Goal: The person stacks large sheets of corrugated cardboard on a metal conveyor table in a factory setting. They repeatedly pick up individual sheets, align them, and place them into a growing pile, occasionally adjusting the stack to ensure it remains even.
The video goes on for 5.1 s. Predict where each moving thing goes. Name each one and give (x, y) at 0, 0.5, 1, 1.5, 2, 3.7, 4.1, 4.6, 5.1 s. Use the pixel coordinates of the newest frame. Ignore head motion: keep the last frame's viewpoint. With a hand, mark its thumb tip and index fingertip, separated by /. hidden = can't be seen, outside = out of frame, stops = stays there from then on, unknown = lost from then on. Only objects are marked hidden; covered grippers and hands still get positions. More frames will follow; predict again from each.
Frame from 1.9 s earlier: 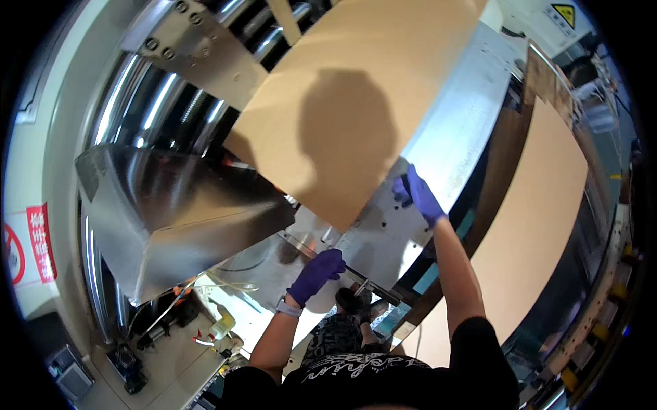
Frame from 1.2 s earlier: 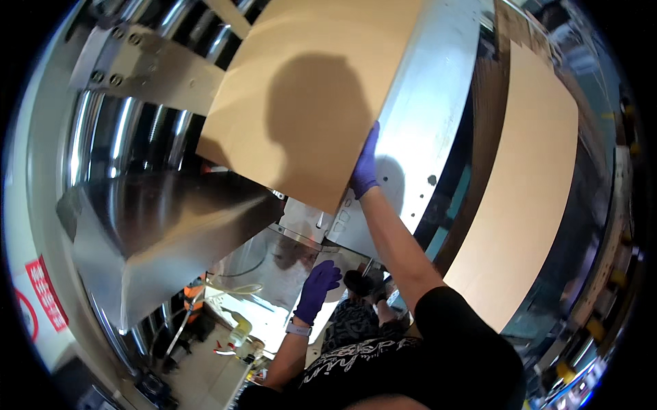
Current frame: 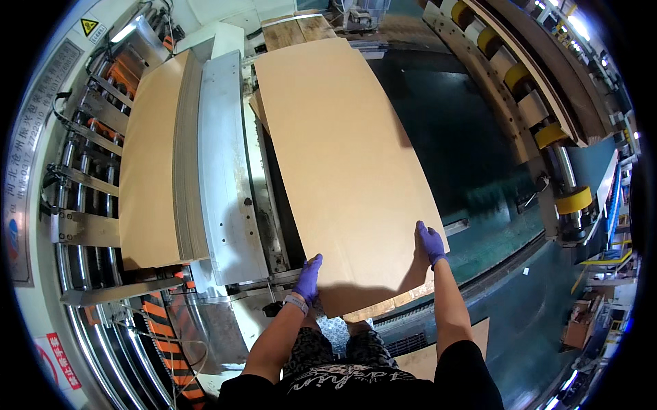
bundle of brown corrugated cardboard sheets: (344, 169) (353, 181) (361, 178) (376, 178) (369, 190) (376, 214) (378, 211) (326, 175) (320, 160)
left hand: (321, 261)/(322, 255) (287, 261)/(291, 258) (383, 276)/(367, 238) (400, 285)/(406, 252) (403, 280)/(403, 247) (407, 265)/(395, 223) (408, 266)/(392, 222) (313, 262)/(262, 218) (271, 245)/(231, 197)
right hand: (418, 224)/(425, 229) (403, 241)/(403, 251) (373, 254)/(372, 249) (374, 343)/(396, 297) (366, 332)/(383, 276) (381, 312)/(392, 273) (381, 305)/(386, 273) (357, 274)/(358, 264) (375, 224)/(354, 235)

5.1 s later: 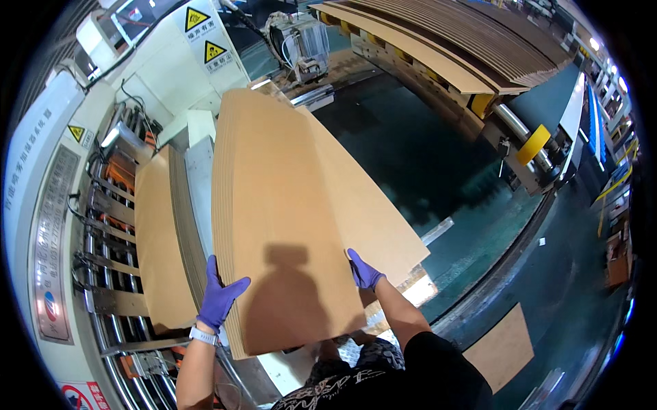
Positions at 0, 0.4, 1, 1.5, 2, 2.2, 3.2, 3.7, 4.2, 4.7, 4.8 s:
bundle of brown corrugated cardboard sheets: (279, 215) (286, 226) (322, 222) (323, 223) (328, 238) (323, 244) (307, 238) (302, 252) stops
left hand: (244, 284)/(213, 258) (249, 297)/(241, 284) (326, 307)/(333, 304) (314, 305)/(315, 301) (319, 281)/(318, 275) (316, 273)/(317, 265) (358, 323)/(320, 286) (342, 331)/(324, 301) (334, 322)/(320, 291) (326, 329)/(315, 294) (325, 329)/(315, 294)
right hand: (344, 253)/(331, 267) (348, 244)/(340, 252) (390, 230)/(394, 233) (393, 238)/(399, 235) (321, 228)/(337, 211) (300, 234)/(318, 214) (289, 234)/(310, 209) (281, 243)/(297, 218) (287, 244)/(300, 220) (282, 247)/(296, 223) (280, 246)/(294, 223)

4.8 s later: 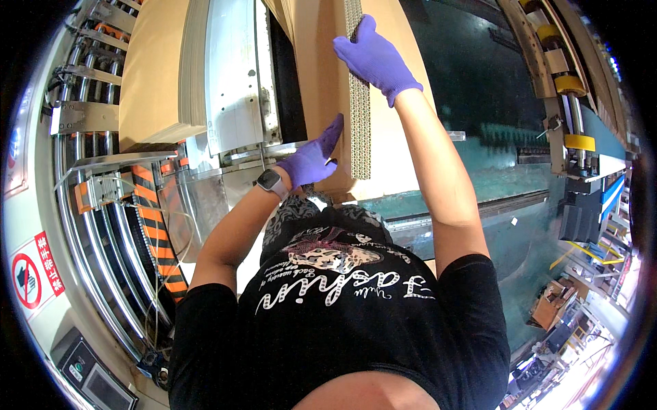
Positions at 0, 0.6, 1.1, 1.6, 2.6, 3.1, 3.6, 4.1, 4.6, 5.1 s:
bundle of brown corrugated cardboard sheets: (356, 67) (368, 74) (357, 72) (359, 67) (326, 71) (388, 86) (366, 78) (375, 82) (340, 61) (346, 76)
left hand: (332, 164)/(338, 120) (337, 160)/(345, 119) (329, 162)/(341, 122) (329, 136)/(316, 120) (313, 64)/(318, 54) (408, 115)/(404, 66) (385, 102)/(354, 53) (399, 107)/(379, 66) (317, 102)/(304, 75) (306, 174)/(299, 173)
right hand: (339, 42)/(363, 30) (354, 44)/(376, 34) (346, 46)/(367, 37) (376, 40)/(387, 36) (364, 112)/(355, 111) (360, 98)/(357, 94) (359, 102)/(356, 99) (372, 102)/(371, 99) (377, 110)/(372, 124) (408, 130)/(422, 134)

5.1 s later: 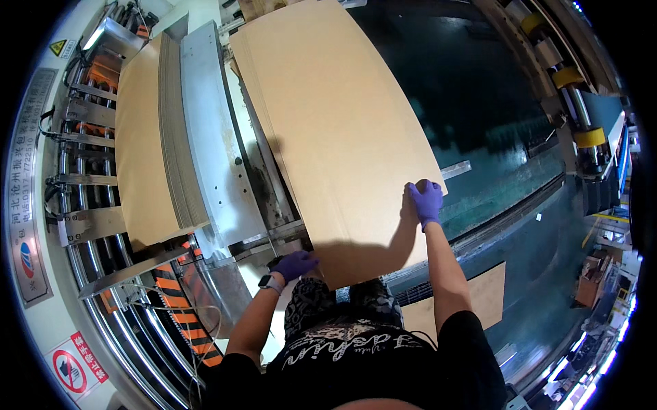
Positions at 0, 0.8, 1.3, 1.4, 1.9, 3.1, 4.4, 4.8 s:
bundle of brown corrugated cardboard sheets: (334, 143) (331, 148) (330, 146) (331, 144) (344, 145) (344, 141) (352, 124) (315, 226)
left hand: (315, 256)/(309, 254) (306, 211)/(300, 204) (271, 198)/(287, 196) (273, 197)/(286, 192) (295, 199)/(310, 198) (340, 202)/(333, 178) (333, 195)/(322, 188) (323, 335)/(340, 310)
right hand: (410, 185)/(426, 183) (401, 175)/(411, 183) (413, 157)/(411, 163) (419, 148)/(422, 152) (423, 147)/(422, 148) (402, 161)/(404, 165) (484, 224)/(493, 175) (439, 275)/(428, 245)

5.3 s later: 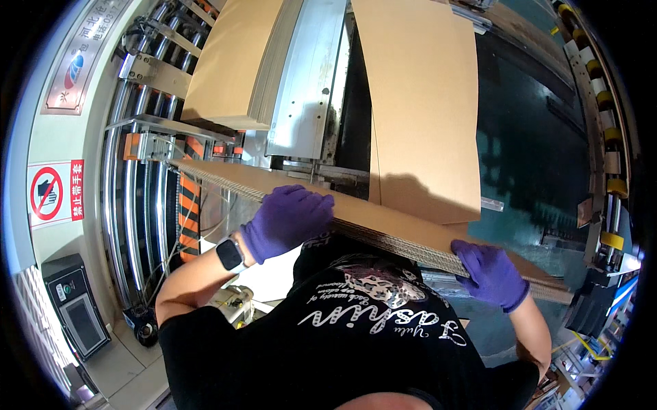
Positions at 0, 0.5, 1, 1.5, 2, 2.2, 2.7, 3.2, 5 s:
bundle of brown corrugated cardboard sheets: (375, 223) (319, 190) (308, 214) (324, 216) (382, 231) (397, 242) (413, 241) (408, 233) (398, 234)
left hand: (321, 227)/(330, 200) (253, 212)/(253, 186) (248, 235)/(252, 215) (268, 242)/(275, 217) (353, 254)/(359, 235) (343, 262)/(351, 242) (343, 268)/(352, 235) (322, 250)/(337, 214) (308, 241)/(331, 221)
right hand: (462, 279)/(457, 247) (390, 220)/(380, 198) (360, 247)/(363, 223) (397, 260)/(405, 225) (467, 288)/(481, 259) (451, 304)/(463, 274) (465, 295)/(471, 263) (474, 271)/(483, 240) (479, 273)/(470, 249)

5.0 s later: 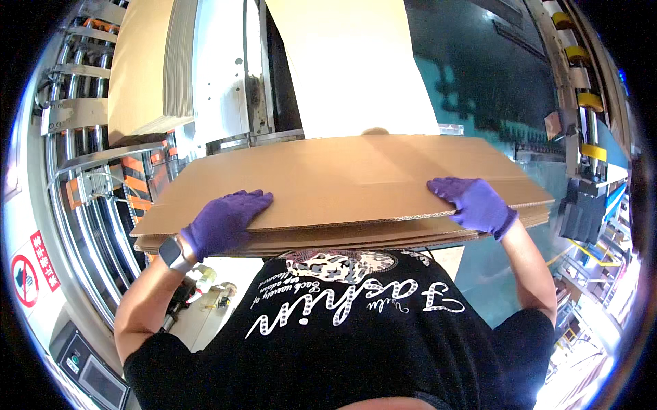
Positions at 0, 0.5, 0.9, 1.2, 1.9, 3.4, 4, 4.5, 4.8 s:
bundle of brown corrugated cardboard sheets: (344, 190) (337, 194) (337, 190) (336, 193) (324, 143) (340, 65) (328, 42) (325, 44) (326, 48)
left hand: (250, 226)/(267, 196) (195, 240)/(218, 210) (190, 229)/(216, 205) (197, 231)/(217, 203) (225, 124)/(236, 103) (378, 166)/(338, 100) (366, 141)/(321, 94) (346, 136)/(321, 96) (364, 151)/(322, 102)
right hand: (451, 210)/(433, 186) (488, 225)/(472, 199) (495, 214)/(471, 195) (490, 212)/(472, 189) (451, 244)/(462, 210) (305, 11)/(332, 27) (314, 2)/(331, 10) (307, 4)/(327, 4) (304, 7)/(324, 4)

